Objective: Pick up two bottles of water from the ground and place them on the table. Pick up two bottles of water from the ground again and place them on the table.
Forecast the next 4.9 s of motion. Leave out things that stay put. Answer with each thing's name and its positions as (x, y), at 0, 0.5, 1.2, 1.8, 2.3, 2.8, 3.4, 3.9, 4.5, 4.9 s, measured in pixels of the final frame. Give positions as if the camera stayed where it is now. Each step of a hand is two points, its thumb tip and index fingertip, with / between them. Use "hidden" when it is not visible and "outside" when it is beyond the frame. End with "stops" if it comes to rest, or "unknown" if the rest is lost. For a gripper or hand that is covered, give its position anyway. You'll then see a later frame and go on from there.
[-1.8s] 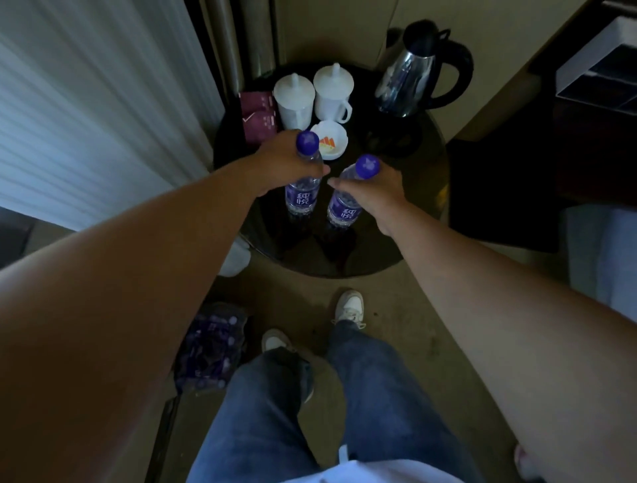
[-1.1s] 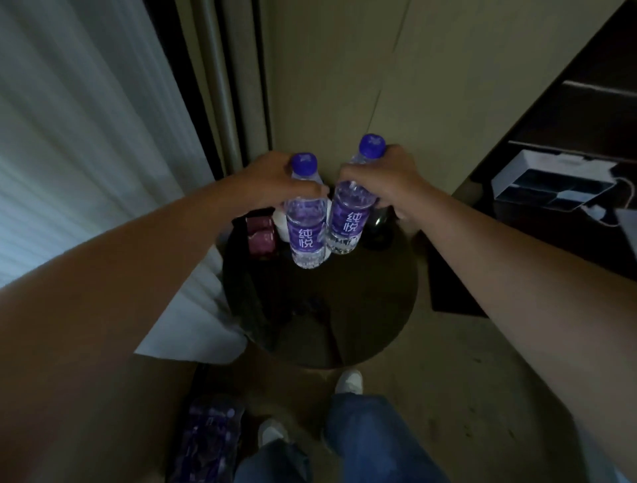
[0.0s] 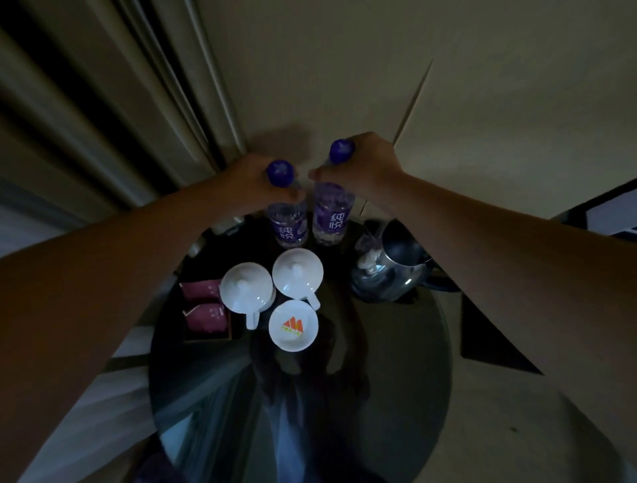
water bottle with purple cap and label: (287, 211) (294, 217) (301, 217) (296, 214) (223, 321) hidden hidden hidden hidden hidden
water bottle with purple cap and label: (333, 200) (332, 216) (338, 223) (335, 224) (286, 332) hidden hidden hidden hidden hidden
left hand: (300, 200)/(296, 188) (314, 208)/(308, 191) (313, 208)/(312, 186) (313, 212)/(296, 175) (215, 251)/(160, 172) outside outside outside outside outside
right hand: (308, 174)/(333, 171) (313, 192)/(336, 187) (327, 213)/(332, 197) (317, 205)/(331, 180) (200, 210)/(228, 130) unknown

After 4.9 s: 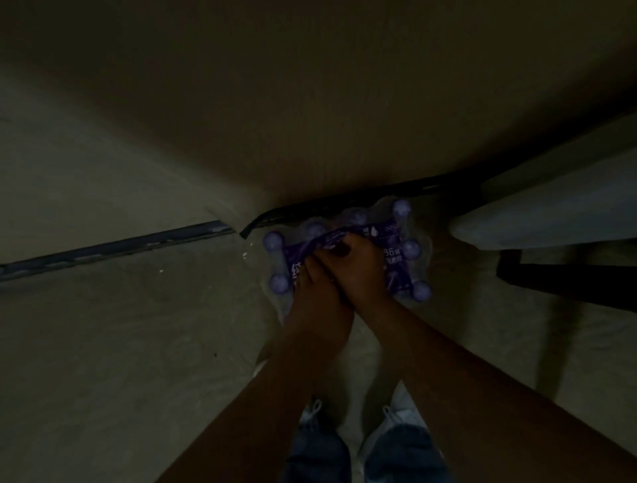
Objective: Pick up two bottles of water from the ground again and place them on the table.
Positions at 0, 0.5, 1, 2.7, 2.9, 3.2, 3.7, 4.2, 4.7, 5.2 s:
left hand: (343, 289)/(318, 250) (327, 290)/(330, 278) (327, 288)/(326, 274) unknown
right hand: (318, 247)/(319, 248) (317, 256)/(330, 264) (317, 254)/(321, 266) (325, 245)/(350, 243) (339, 248)/(354, 245) (342, 246)/(368, 233) unknown

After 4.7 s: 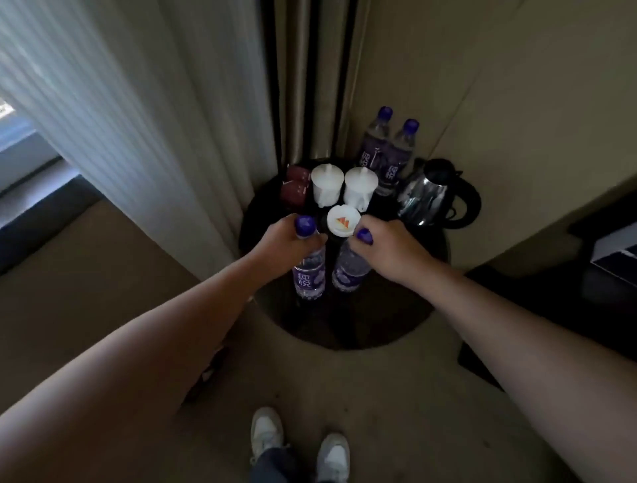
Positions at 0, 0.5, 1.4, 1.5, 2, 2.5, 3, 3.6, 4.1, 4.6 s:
water bottle with purple cap and label: (309, 261) (310, 269) (311, 269) (311, 268) (320, 260) (314, 261) (296, 133) (325, 27) (323, 73) (324, 104)
water bottle with purple cap and label: (352, 263) (351, 268) (355, 265) (353, 264) (350, 265) (345, 266) (341, 136) (368, 23) (350, 89) (349, 108)
left hand: (325, 238)/(313, 236) (331, 253)/(321, 248) (331, 262)/(327, 239) (329, 262)/(328, 239) (336, 249)/(337, 233) (331, 252)/(331, 239) (319, 105)/(317, 104) (340, 3)/outside (334, 63)/(331, 51) (334, 95)/(335, 86)
right hand: (349, 239)/(361, 240) (348, 253)/(348, 251) (343, 255)/(358, 239) (338, 251)/(358, 238) (332, 253)/(340, 242) (331, 249)/(340, 253) (327, 103)/(346, 126) (352, 2)/(369, 19) (336, 68)/(355, 75) (345, 93)/(364, 91)

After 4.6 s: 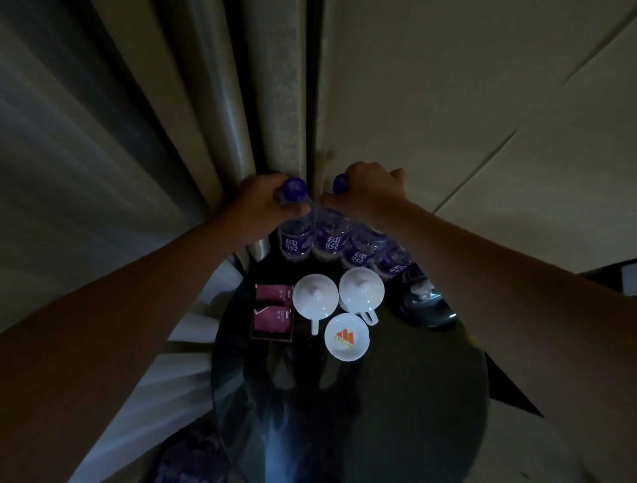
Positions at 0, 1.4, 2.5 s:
water bottle with purple cap and label: (295, 224) (294, 237) (306, 248)
water bottle with purple cap and label: (332, 222) (330, 239) (335, 240)
left hand: (308, 210)/(306, 194) (304, 241)/(303, 206) (324, 235)/(318, 190)
right hand: (320, 195)/(350, 192) (325, 240)/(333, 200) (404, 252)/(417, 231)

